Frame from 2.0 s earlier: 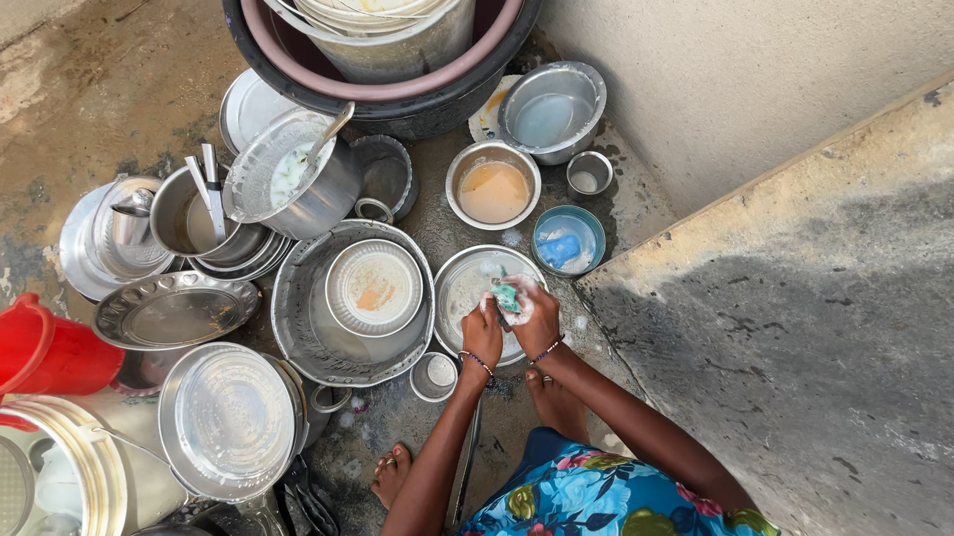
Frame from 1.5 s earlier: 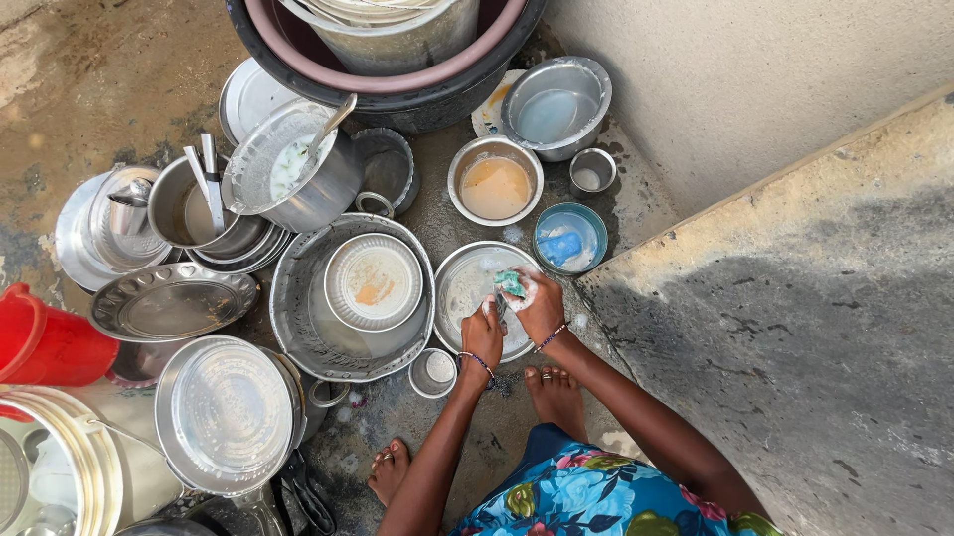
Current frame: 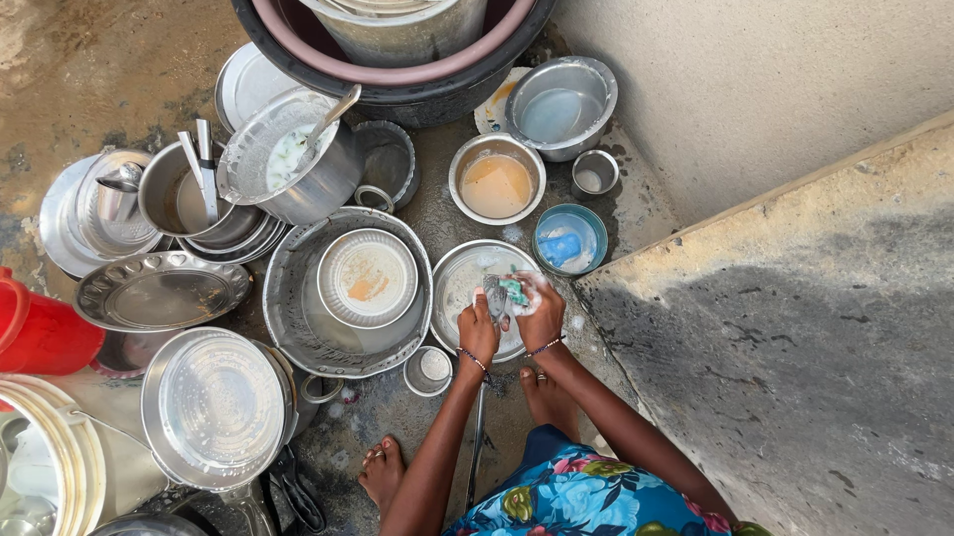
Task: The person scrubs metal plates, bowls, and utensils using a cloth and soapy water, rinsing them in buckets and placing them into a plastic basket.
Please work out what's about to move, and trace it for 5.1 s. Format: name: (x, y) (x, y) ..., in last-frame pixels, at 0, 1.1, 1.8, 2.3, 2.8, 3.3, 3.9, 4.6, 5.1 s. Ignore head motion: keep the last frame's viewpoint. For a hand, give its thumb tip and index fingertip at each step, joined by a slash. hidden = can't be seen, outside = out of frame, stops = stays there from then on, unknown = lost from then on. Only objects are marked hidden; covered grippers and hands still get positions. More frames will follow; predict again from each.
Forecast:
green scrubbing cloth: (514, 293) (508, 270) (464, 286) (406, 362) (431, 365) (415, 390) (428, 386) (413, 390) (409, 385)
long steel spatula: (481, 390) (463, 394) outside outside (180, 517) outside outside outside outside
left hand: (479, 291)/(496, 325) (475, 298)/(478, 306) outside outside (211, 529)/(206, 518) outside outside outside (31, 476)/(38, 470)
right hand: (509, 304)/(505, 285) (491, 275)/(485, 262) (447, 292)/(437, 283) (400, 374)/(389, 365) (426, 373)/(416, 370) (409, 394)/(404, 393) (422, 393)/(418, 392) (407, 395)/(400, 393) (403, 390)/(395, 389)

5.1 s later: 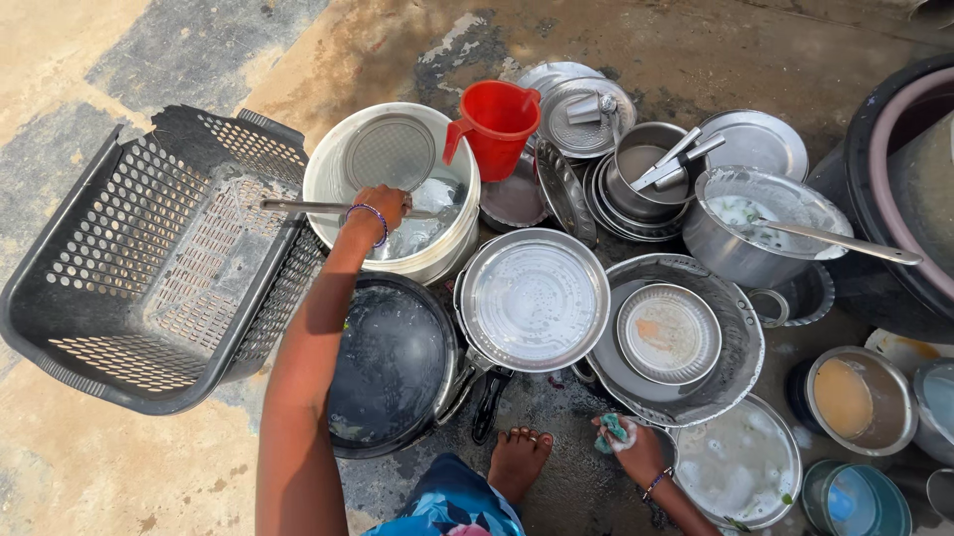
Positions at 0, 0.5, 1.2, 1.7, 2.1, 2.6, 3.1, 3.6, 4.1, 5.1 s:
green scrubbing cloth: (611, 433) (614, 424) (602, 424) (607, 436) (606, 451) (625, 457) (659, 481) (643, 469) (646, 471) (679, 474)
steel ladle: hidden hidden hidden hidden hidden hidden (367, 279) (377, 168) (412, 199) (412, 199)
left hand: (399, 208)/(400, 208) (409, 194)/(416, 188) (396, 156)/(393, 158) (379, 239)/(372, 224) (399, 333)/(389, 314) (456, 364)/(444, 351) (392, 276)/(398, 263) (408, 179)/(405, 164) (412, 335)/(401, 318) (411, 393)/(401, 380)
right hand: (603, 430)/(596, 421) (602, 419)/(596, 410) (595, 420)/(589, 412) (599, 433)/(593, 422) (601, 450)/(601, 436) (631, 469)/(626, 447) (670, 505)/(660, 478) (658, 493)/(646, 467) (663, 498)/(647, 466) (683, 488)/(678, 465)

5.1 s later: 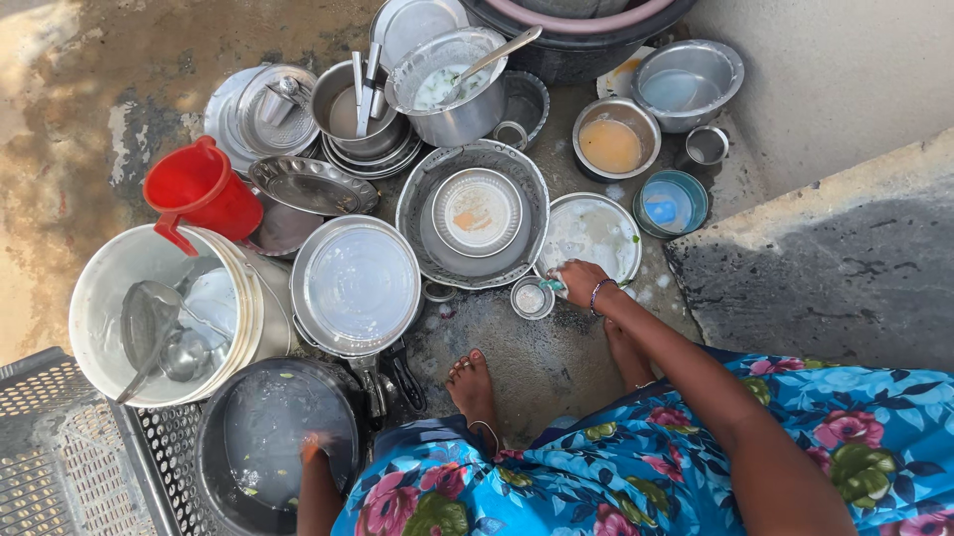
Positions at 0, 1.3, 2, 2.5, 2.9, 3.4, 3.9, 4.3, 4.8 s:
green scrubbing cloth: (553, 284) (598, 181) (615, 190) (686, 181) (639, 197) (515, 166) (486, 221) (514, 225) (540, 193)
small fluted steel dish: (477, 211) (491, 200) (479, 204) (449, 210) (465, 207) (492, 196) (513, 193) (504, 193) (501, 190)
left hand: (348, 427)/(335, 426) (467, 201)/(461, 201) (457, 232)/(443, 217) (442, 238)/(458, 231) (463, 236)/(470, 233) (450, 207)/(442, 194) (463, 191)/(464, 178) (459, 188)/(464, 175) (450, 184)/(450, 178)
right hand: (563, 290)/(548, 280) (590, 179)/(586, 170) (609, 188)/(612, 177) (655, 179)/(665, 167) (646, 197)/(647, 188) (533, 179)/(527, 164) (500, 230)/(486, 210) (530, 229)/(511, 222) (529, 205)/(526, 186)

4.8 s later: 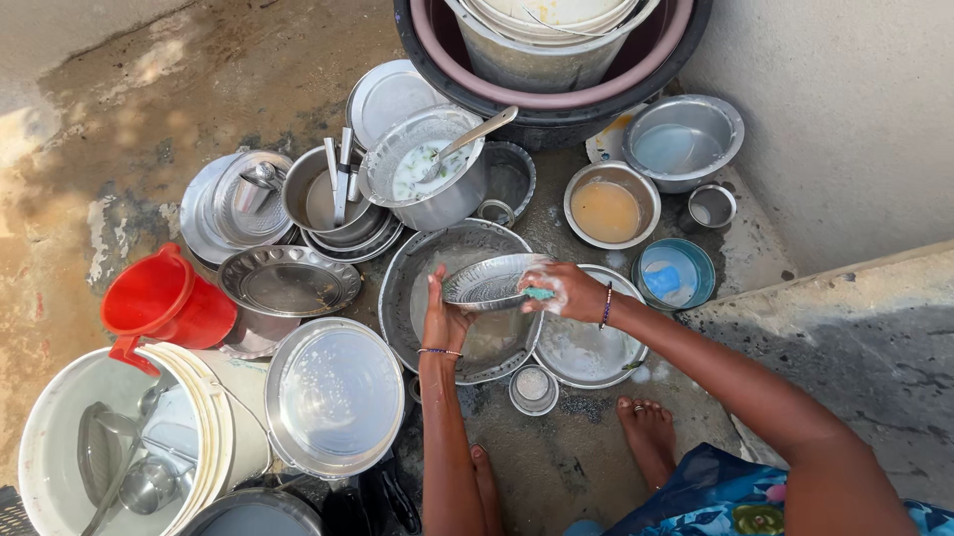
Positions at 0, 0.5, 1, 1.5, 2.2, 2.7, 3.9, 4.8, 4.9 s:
green scrubbing cloth: (538, 293) (501, 266) (519, 220) (531, 224) (554, 233) (597, 210) (558, 240) (490, 280) (480, 271)
small fluted steel dish: (495, 281) (495, 284) (515, 277) (524, 292) (501, 233) (554, 242) (510, 261) (482, 253) (498, 255)
left hand: (438, 280)/(439, 267) (440, 288)/(455, 279) (476, 292)/(483, 300) (491, 293)/(482, 279) (438, 247)/(459, 216) (484, 249)/(510, 219) (457, 268)/(464, 253) (433, 253)/(425, 220) (453, 246)/(448, 214)
right hand: (526, 307)/(522, 285) (522, 257)/(504, 257) (512, 223)/(505, 224) (502, 244)/(504, 241) (537, 249)/(541, 215) (577, 226)/(571, 192) (551, 212)/(539, 226) (503, 286)/(498, 263) (483, 287)/(486, 266)

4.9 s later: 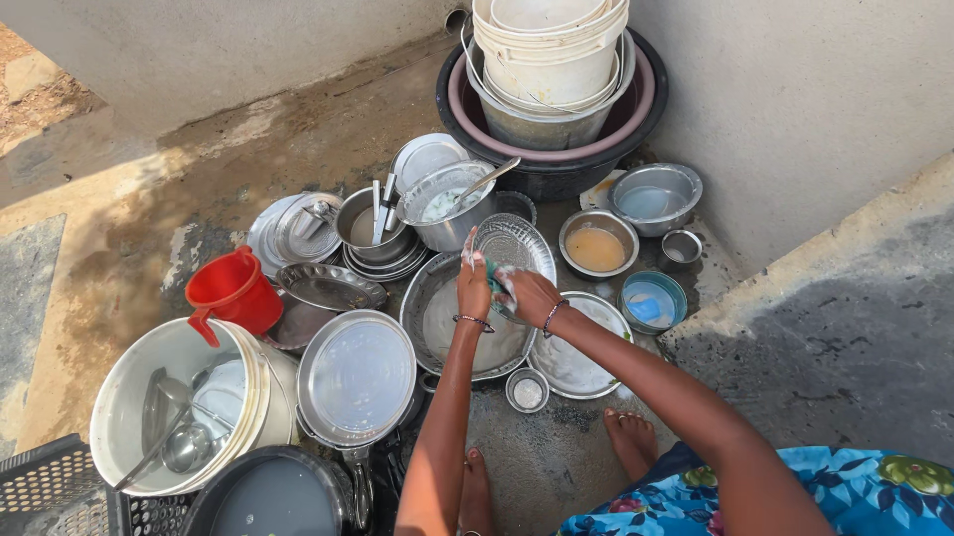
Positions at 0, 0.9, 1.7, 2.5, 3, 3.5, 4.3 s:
green scrubbing cloth: (498, 280) (496, 359) (490, 374) (491, 381) (490, 380) (492, 384) (525, 339)
small fluted steel dish: (513, 261) outside outside outside outside (156, 462) (199, 422)
left hand: (477, 249)/(474, 229) outside/(178, 530) outside outside/(263, 531) outside (100, 503)/(82, 506) (287, 327)/(277, 328)
right hand: (500, 293)/(503, 277) (497, 359)/(500, 361) (492, 374)/(494, 376) (491, 382)/(493, 383) (493, 380)/(493, 381) (491, 385)/(495, 388) (537, 325)/(528, 326)

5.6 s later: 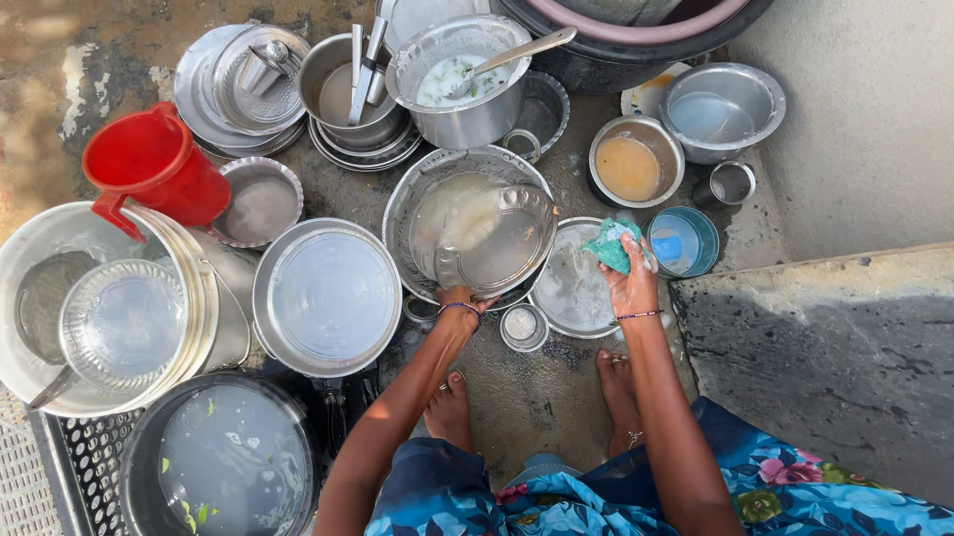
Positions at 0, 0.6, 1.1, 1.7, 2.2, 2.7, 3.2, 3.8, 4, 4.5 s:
green scrubbing cloth: (613, 244) (635, 240) (645, 251) (671, 210) (639, 281) (640, 306) (644, 304) (647, 323) (657, 342) (672, 289)
steel plate with embossed rim: (484, 238) (471, 211) (477, 249) (463, 231) stops
flat soapy steel plate: (584, 278) (584, 278) (584, 278) (584, 278) (578, 278) (590, 276) (587, 280) (597, 288) (608, 301) (598, 259)
small steel cup: (523, 326) (523, 326) (523, 326) (523, 326) (509, 329) hidden hidden (761, 217) stops
left hand: (470, 286)/(465, 277) (447, 266)/(412, 242) (458, 293)/(434, 281) (483, 327)/(478, 306) (557, 349)/(564, 318) (549, 331)/(571, 299) (809, 196)/(858, 179) (704, 220)/(728, 187) (580, 232)/(586, 213) (546, 270)/(534, 256)
right hand: (628, 239)/(628, 233) (655, 236)/(650, 233) (657, 254)/(664, 248) (657, 217)/(674, 199) (655, 287)/(653, 287) (638, 301)/(652, 293) (642, 303)/(654, 295) (644, 311)/(649, 320) (658, 330)/(659, 339) (671, 280)/(669, 290)

